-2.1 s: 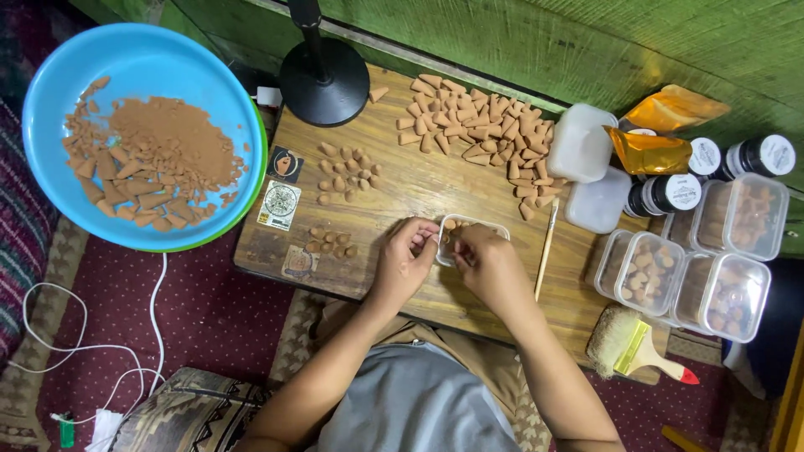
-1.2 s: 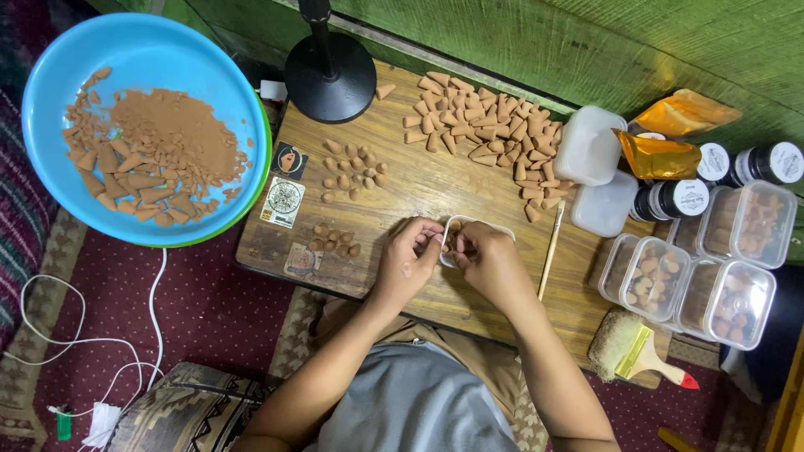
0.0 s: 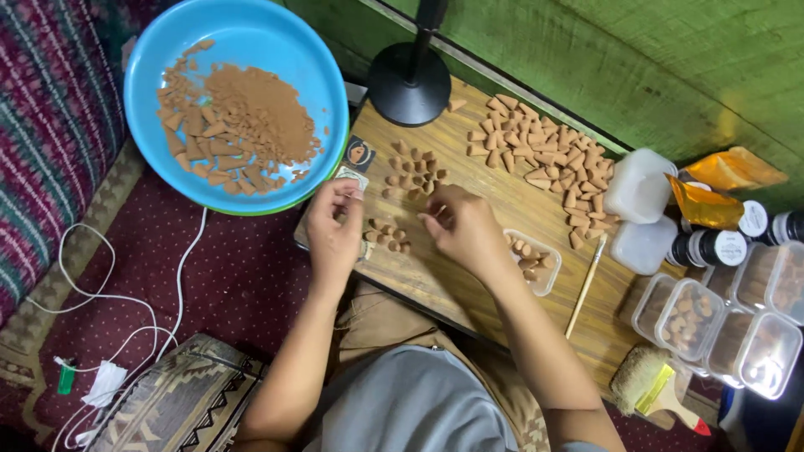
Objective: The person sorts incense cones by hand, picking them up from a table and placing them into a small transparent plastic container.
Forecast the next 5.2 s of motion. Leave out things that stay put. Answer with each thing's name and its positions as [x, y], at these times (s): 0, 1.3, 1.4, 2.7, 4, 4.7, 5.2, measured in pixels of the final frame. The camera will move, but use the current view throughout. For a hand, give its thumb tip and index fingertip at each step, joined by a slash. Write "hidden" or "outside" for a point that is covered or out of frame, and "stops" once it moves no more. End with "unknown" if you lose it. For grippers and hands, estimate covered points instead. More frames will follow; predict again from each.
brown incense cone: hidden [533, 229] [546, 243] [506, 263] [499, 261] [508, 257] hidden
left hand: [355, 198]/[355, 186] [451, 222]/[456, 212] [472, 228]/[477, 216] [488, 247]/[491, 241] [492, 245]/[493, 239] [483, 239]/[487, 233] [423, 213]/[426, 204]
right hand: [423, 225]/[427, 214] [534, 231]/[534, 225] [550, 245]/[550, 237] [510, 277]/[515, 271] [496, 273]/[498, 267] [506, 268]/[508, 259] [461, 235]/[466, 228]

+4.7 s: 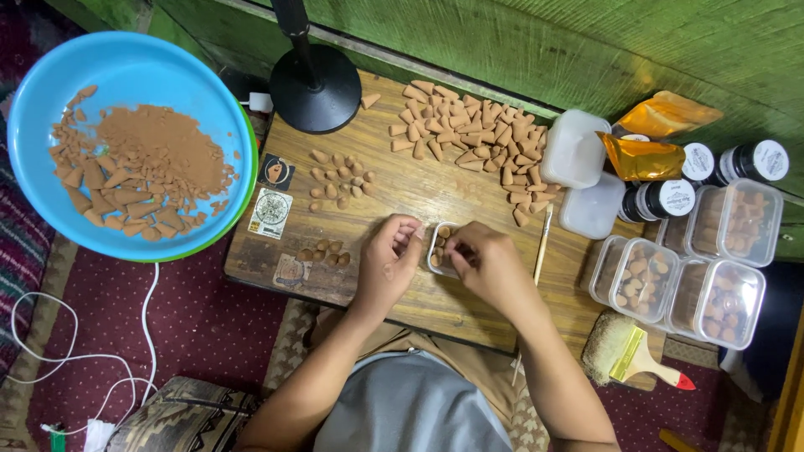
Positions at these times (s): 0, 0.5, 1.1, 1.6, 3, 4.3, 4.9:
brown incense cone: hidden hidden [312, 252] [318, 253] [455, 248] stops
left hand: [416, 237]/[418, 230] [341, 225]/[340, 215] [256, 248]/[247, 243] [256, 249]/[248, 244] [420, 228]/[425, 217] [422, 229]/[426, 222] [427, 229]/[430, 222]
right hand: [447, 262]/[447, 252] [389, 238]/[393, 230] [319, 253]/[319, 240] [322, 250]/[318, 239] [463, 264]/[461, 251] [463, 259]/[462, 257] [456, 259]/[460, 255]

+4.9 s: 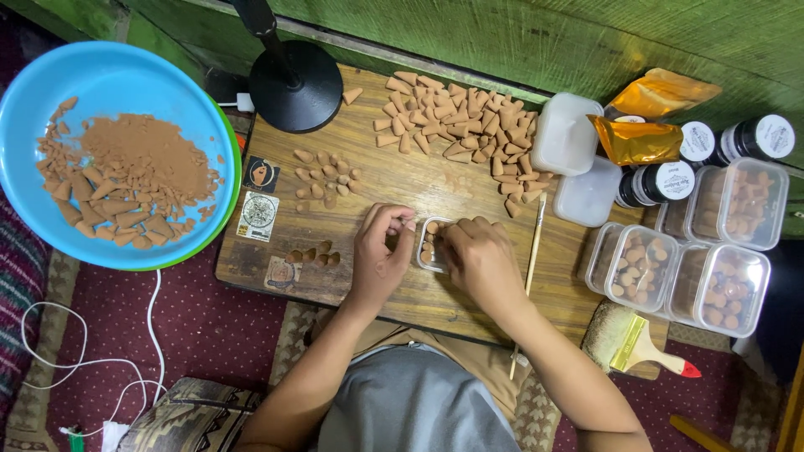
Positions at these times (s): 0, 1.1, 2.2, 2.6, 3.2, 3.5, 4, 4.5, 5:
brown incense cone: [324, 246] [324, 246] [324, 246] [325, 250] [396, 225] [460, 237] [453, 242] [433, 243] [435, 242]
left hand: [410, 223]/[413, 216] [409, 224]/[412, 216] [256, 245]/[250, 234] [233, 257]/[224, 248] [301, 244]/[299, 237] [363, 244]/[365, 238] [401, 250]/[404, 243] [412, 254]/[413, 244] [411, 254]/[412, 245]
right hand: [445, 252]/[449, 247] [457, 257]/[459, 251] [332, 251]/[337, 238] [334, 248]/[335, 241] [408, 232]/[389, 218] [465, 245]/[455, 226] [452, 249]/[453, 242] [435, 255]/[439, 250] [440, 253]/[444, 247]

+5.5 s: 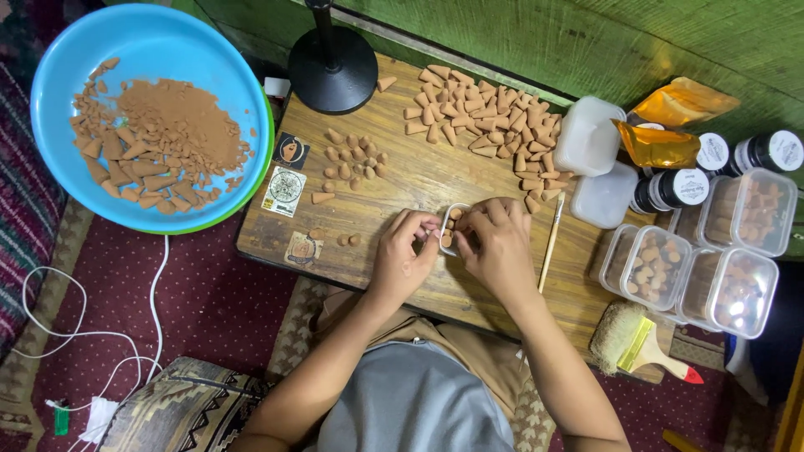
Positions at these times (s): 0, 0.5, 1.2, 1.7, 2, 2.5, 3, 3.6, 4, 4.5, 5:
brown incense cone: [315, 235] [315, 235] [315, 235] [315, 235] [315, 239] [382, 218] [496, 229] [469, 236] [465, 231] [468, 233] [468, 243]
left hand: [434, 233]/[437, 223] [418, 222]/[418, 211] [306, 217]/[306, 204] [281, 224]/[273, 212] [272, 222]/[265, 212] [296, 220]/[295, 209] [412, 225]/[417, 218] [429, 229]/[434, 222] [427, 226]/[431, 219] stops
right hand: [459, 237]/[464, 232] [469, 230]/[476, 226] [408, 209]/[413, 206] [324, 235]/[326, 214] [317, 249]/[320, 231] [376, 232]/[377, 215] [495, 240]/[499, 224] [473, 255]/[475, 246] [473, 247]/[478, 249] [476, 251]/[482, 252] [482, 262]/[473, 255]

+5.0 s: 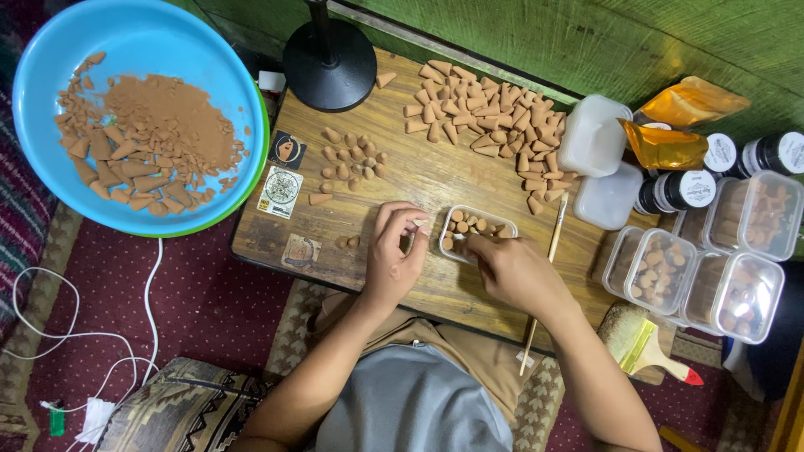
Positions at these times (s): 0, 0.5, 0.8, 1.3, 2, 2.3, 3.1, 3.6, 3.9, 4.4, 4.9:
brown incense cone: [353, 241] [353, 241] [353, 241] [353, 241] [353, 241] [353, 243] [496, 249] [486, 242] [465, 241] [456, 240] [456, 237]
left hand: [420, 228]/[425, 220] [421, 226]/[425, 220] [422, 227]/[427, 219] [419, 227]/[424, 221] [285, 232]/[282, 223] [278, 247]/[269, 232] [412, 252]/[415, 245] [431, 247]/[436, 239] [429, 244]/[437, 236] stops
right hand: [482, 264]/[473, 256] [485, 267]/[479, 252] [485, 265]/[482, 255] [486, 264]/[483, 258] [380, 251]/[382, 238] [355, 262]/[357, 240] [489, 263]/[492, 245] [489, 253]/[498, 240] [469, 256]/[470, 243] [457, 250]/[459, 242] [457, 250]/[458, 245]

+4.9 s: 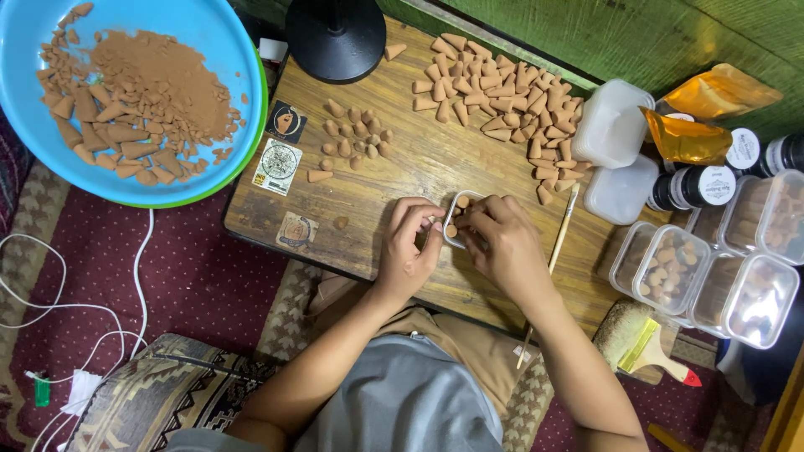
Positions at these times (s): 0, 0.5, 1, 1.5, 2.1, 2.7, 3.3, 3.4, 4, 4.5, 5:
brown incense cone: [340, 222] [340, 222] [340, 222] [341, 222] [342, 221] [484, 229] [494, 225] [493, 224] [486, 225] stops
left hand: [436, 223]/[442, 216] [434, 222]/[442, 215] [431, 223]/[439, 217] [350, 210]/[355, 199] [252, 219]/[254, 212] [402, 218]/[414, 217] [432, 217]/[440, 217] [430, 216]/[439, 214] [426, 211]/[435, 208] stops
right hand: [463, 236]/[464, 230] [491, 241]/[490, 233] [477, 236]/[477, 229] [412, 213]/[416, 204] [335, 235]/[337, 221] [479, 240]/[485, 227] [498, 240]/[503, 233] [496, 238]/[499, 232] [494, 235]/[494, 234] stops

